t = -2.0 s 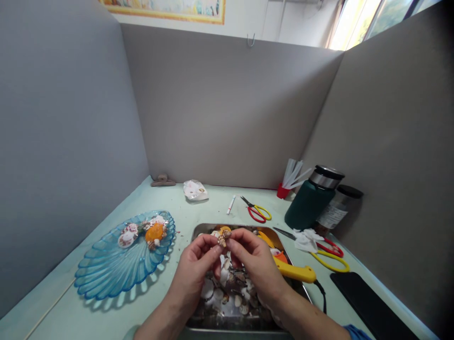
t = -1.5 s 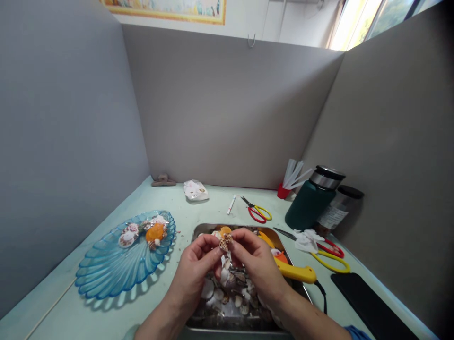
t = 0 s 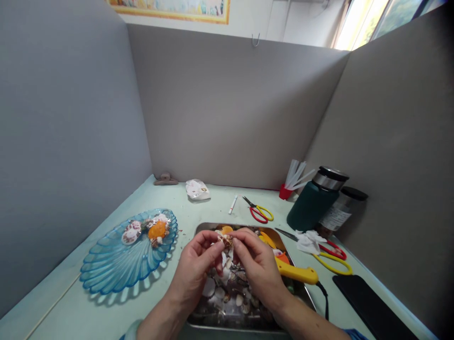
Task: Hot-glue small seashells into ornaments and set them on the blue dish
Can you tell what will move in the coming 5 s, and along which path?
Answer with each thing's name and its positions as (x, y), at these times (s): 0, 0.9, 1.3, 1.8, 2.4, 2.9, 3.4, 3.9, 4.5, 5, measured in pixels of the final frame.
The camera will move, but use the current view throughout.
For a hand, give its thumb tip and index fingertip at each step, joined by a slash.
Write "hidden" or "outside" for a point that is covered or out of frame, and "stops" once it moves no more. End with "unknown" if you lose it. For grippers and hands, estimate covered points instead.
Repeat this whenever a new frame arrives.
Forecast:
left hand: (225, 241)/(220, 239) (227, 249)/(225, 241) (226, 254)/(227, 245) (226, 252)/(226, 245) (227, 247)/(224, 234) (226, 242)/(224, 233) (222, 237)/(226, 238) (228, 241)/(227, 236) (225, 239)/(227, 235) (220, 234)/(227, 248)
right hand: (234, 239)/(226, 239) (234, 244)/(227, 238) (235, 246)/(228, 236) (233, 247)/(227, 242) (234, 249)/(230, 242) (238, 241)/(231, 240) (233, 239)/(230, 242) (231, 236)/(231, 245) (230, 237)/(229, 249) (231, 242)/(227, 244)

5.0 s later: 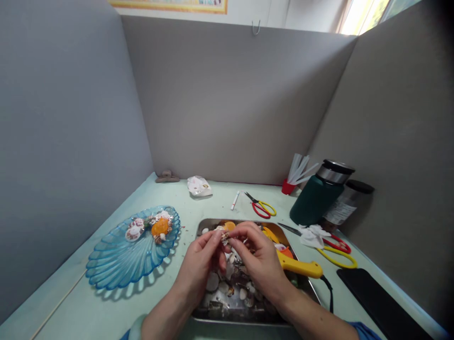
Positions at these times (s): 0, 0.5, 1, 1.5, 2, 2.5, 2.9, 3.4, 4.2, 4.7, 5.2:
brown speckled shell cluster: (224, 237) (229, 241) (225, 240) (225, 235) (228, 238) (225, 237) (217, 232) (163, 222) (164, 234) (161, 237) (161, 237)
left hand: (222, 230)/(229, 243) (225, 236)/(231, 229) (224, 234)/(226, 233) (221, 232)/(227, 229) (225, 235)/(227, 234) (224, 235)/(225, 232) (215, 226)/(215, 228) (168, 216)/(160, 216) (163, 232)/(161, 231) (164, 218)/(166, 220) (211, 258)/(215, 259)
right hand: (233, 238)/(230, 240) (230, 235)/(231, 241) (225, 240)/(224, 240) (227, 235)/(226, 241) (231, 230)/(229, 238) (228, 239)/(228, 235) (229, 239)/(229, 228) (231, 242)/(226, 239) (231, 245)/(226, 243) (235, 241)/(227, 241) (242, 234)/(235, 247)

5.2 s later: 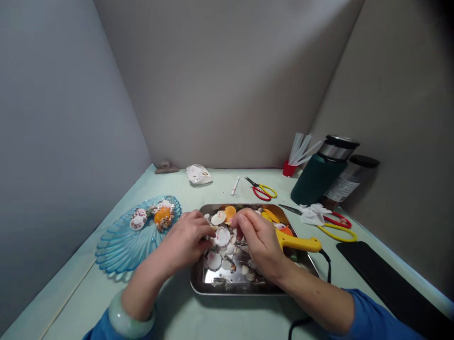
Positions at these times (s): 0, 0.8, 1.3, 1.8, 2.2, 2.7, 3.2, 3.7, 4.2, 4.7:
yellow hot glue gun: (287, 241) (287, 241) (287, 241) (287, 241) (287, 241) (287, 241) (287, 241) (277, 237) (292, 208) (253, 210)
small pale seashell: hidden (220, 227) (220, 226) (210, 212) (207, 214) (201, 209) (207, 215) (214, 220) (220, 226) (230, 234)
left hand: (212, 241)/(217, 241) (219, 226)/(220, 226) (220, 228)/(218, 224) (210, 211)/(209, 210) (210, 210)/(208, 211) (204, 206)/(203, 207) (221, 236)/(225, 231) (210, 241)/(215, 245) (220, 228)/(219, 227) (228, 235)/(229, 233)
right hand: (240, 216)/(234, 229) (223, 236)/(222, 227) (223, 236)/(220, 226) (232, 220)/(228, 219) (226, 240)/(225, 235) (211, 235)/(212, 234) (260, 239)/(261, 236) (293, 248)/(281, 228) (284, 226)/(280, 214) (238, 227)/(237, 216)

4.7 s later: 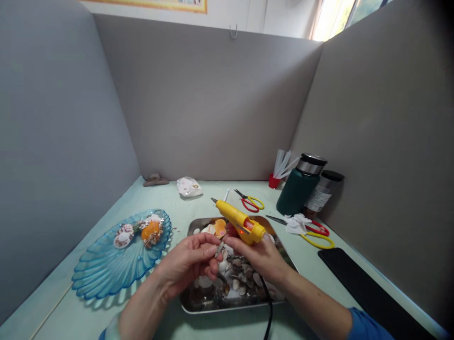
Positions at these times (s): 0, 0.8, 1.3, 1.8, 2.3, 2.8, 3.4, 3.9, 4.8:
yellow hot glue gun: (240, 222) (249, 219) (248, 226) (236, 249) (234, 253) (233, 255) (233, 254) (231, 261) (233, 255)
small pale seashell: (221, 246) (225, 245) (207, 229) (206, 228) stops
left hand: (219, 247)/(220, 245) (229, 245)/(224, 247) (209, 228)/(205, 230) stops
right hand: (228, 239)/(227, 228) (233, 239)/(232, 227) (237, 239)/(235, 234) (237, 255)/(235, 253) (235, 257)/(232, 250) (234, 260)/(231, 251) (235, 256)/(232, 247) (230, 262)/(231, 250) (236, 255)/(232, 246)

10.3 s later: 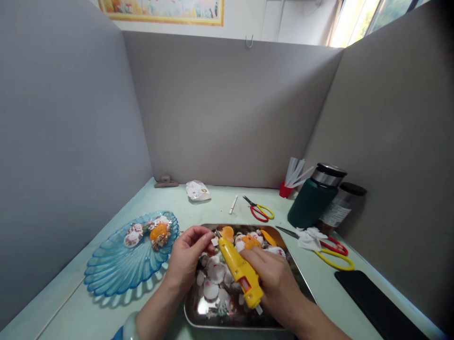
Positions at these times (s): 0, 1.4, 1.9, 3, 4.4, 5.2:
yellow hot glue gun: (240, 270) (255, 249) (264, 257) (279, 262) stops
small pale seashell: (214, 233) (212, 232) (207, 229) (205, 229) (212, 231) (216, 236)
left hand: (214, 234)/(212, 235) (211, 231)/(209, 233) (207, 229)/(205, 229) (206, 229)/(204, 229) (210, 231)/(209, 233) (218, 236)/(215, 238)
right hand: (246, 272)/(239, 262) (270, 262)/(255, 245) (269, 262)/(264, 244) (218, 269)/(217, 267) (231, 228)/(227, 234) (226, 236)/(220, 232)

